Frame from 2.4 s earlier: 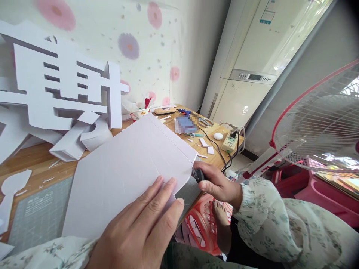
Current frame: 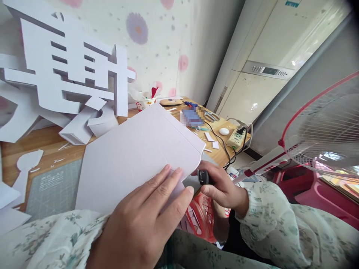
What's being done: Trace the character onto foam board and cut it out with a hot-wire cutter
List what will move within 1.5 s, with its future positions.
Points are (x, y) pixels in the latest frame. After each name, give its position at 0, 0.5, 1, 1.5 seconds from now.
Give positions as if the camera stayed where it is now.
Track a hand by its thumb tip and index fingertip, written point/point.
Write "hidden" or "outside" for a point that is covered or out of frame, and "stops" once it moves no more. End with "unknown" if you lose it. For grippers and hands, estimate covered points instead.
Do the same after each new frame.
white foam board sheet: (138, 159) (140, 155) (143, 151) (142, 152)
black utility knife: (203, 177) (205, 179) (194, 173) (190, 171)
left hand: (175, 204)/(191, 192) (168, 200)/(183, 188) (158, 198)/(178, 183) (158, 197)/(177, 183)
right hand: (204, 189)/(196, 178) (205, 194)/(189, 183) (195, 186)/(184, 184) (188, 181)/(181, 180)

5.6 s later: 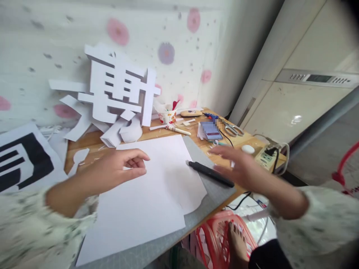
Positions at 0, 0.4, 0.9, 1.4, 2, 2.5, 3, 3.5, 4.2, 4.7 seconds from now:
white foam board sheet: (147, 191) (152, 189) (146, 196) (142, 186) (141, 182) (144, 189) (150, 191) stops
black utility knife: (211, 173) (206, 170) (220, 195) (220, 193) (219, 194) (221, 185) (193, 138) (191, 140) (189, 142) (188, 143)
right hand: (219, 164)/(213, 151) (208, 175)/(200, 161) (206, 183)/(201, 170) (208, 180)/(204, 167) (206, 183)/(200, 169) (206, 171)/(203, 159) (183, 136)/(184, 125) (172, 139)/(174, 137) unknown

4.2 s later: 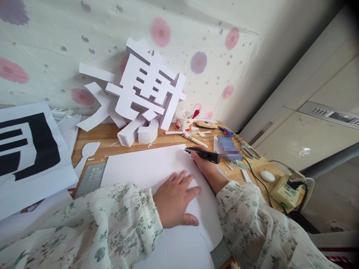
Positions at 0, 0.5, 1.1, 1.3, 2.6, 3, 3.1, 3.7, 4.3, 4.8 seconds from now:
white foam board sheet: (157, 202) (157, 202) (156, 202) (156, 203) (152, 207) stops
black utility knife: (206, 155) (204, 156) (203, 155) (202, 156) (220, 187) (231, 202) (235, 208) (260, 247) outside outside

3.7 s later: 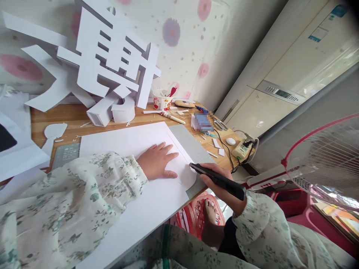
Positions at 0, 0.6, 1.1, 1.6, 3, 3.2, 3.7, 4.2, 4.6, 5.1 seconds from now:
white foam board sheet: (136, 176) (134, 174) (135, 174) (134, 171) (147, 168) (158, 163) (173, 158) (172, 183) (171, 189) (172, 190)
black utility knife: (217, 180) (226, 197) (227, 203) (231, 198) hidden (215, 157) (228, 172) (234, 205) (231, 222) (232, 226)
left hand: (176, 176)/(177, 154) (176, 176)/(177, 154) (175, 176)/(177, 154) (174, 175)/(177, 154) (181, 174)/(182, 152) (190, 177)/(187, 149) (193, 220)/(211, 181) (181, 232)/(204, 203) (184, 235)/(198, 208) (186, 239)/(198, 211)
right hand: (203, 175)/(199, 168) (209, 189)/(206, 179) (212, 194)/(209, 183) (214, 189)/(210, 180) unknown

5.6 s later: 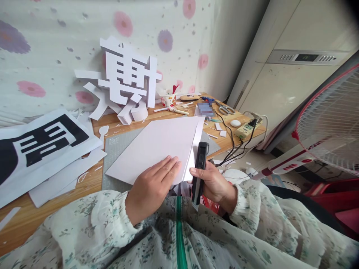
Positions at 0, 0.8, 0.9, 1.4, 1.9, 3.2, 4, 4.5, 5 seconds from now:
white foam board sheet: (162, 149) (157, 145) (157, 141) (158, 141) (155, 139) (154, 140) (154, 139) (154, 140) (157, 137)
black utility knife: (199, 173) (203, 145) (202, 137) (231, 128) (212, 132) (209, 136) (215, 143) (215, 147) (213, 131)
left hand: (170, 175)/(181, 164) (187, 189)/(193, 163) (186, 177)/(191, 157) (186, 145)/(189, 138) (186, 147)/(190, 136) (186, 148)/(190, 138) (185, 148)/(190, 137) (186, 149)/(190, 137) (185, 142)/(186, 134)
right hand: (189, 171)/(188, 165) (196, 151)/(197, 147) (196, 143)/(198, 139) (215, 129)/(218, 128) (201, 134)/(201, 128) (200, 137)/(198, 132) (205, 143)/(202, 137) (207, 147)/(201, 138) (211, 135)/(207, 134)

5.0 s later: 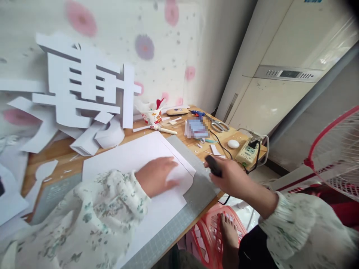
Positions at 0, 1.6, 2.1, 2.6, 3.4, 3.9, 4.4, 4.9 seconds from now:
white foam board sheet: (135, 178) (124, 215) (138, 214) (145, 197) (146, 189) (142, 191) stops
black utility knife: (214, 167) (168, 146) (201, 168) (221, 216) (228, 154) (188, 147) (187, 144) (184, 145)
left hand: (177, 182)/(177, 166) outside/(107, 268) outside/(91, 232) (100, 195)/(108, 182) (173, 190)/(175, 167) stops
right hand: (212, 173)/(207, 171) (171, 156)/(172, 151) (207, 175)/(204, 173) (226, 218)/(212, 218) (204, 152)/(206, 149) (173, 144)/(175, 140) (175, 141)/(177, 139) (172, 144)/(175, 141)

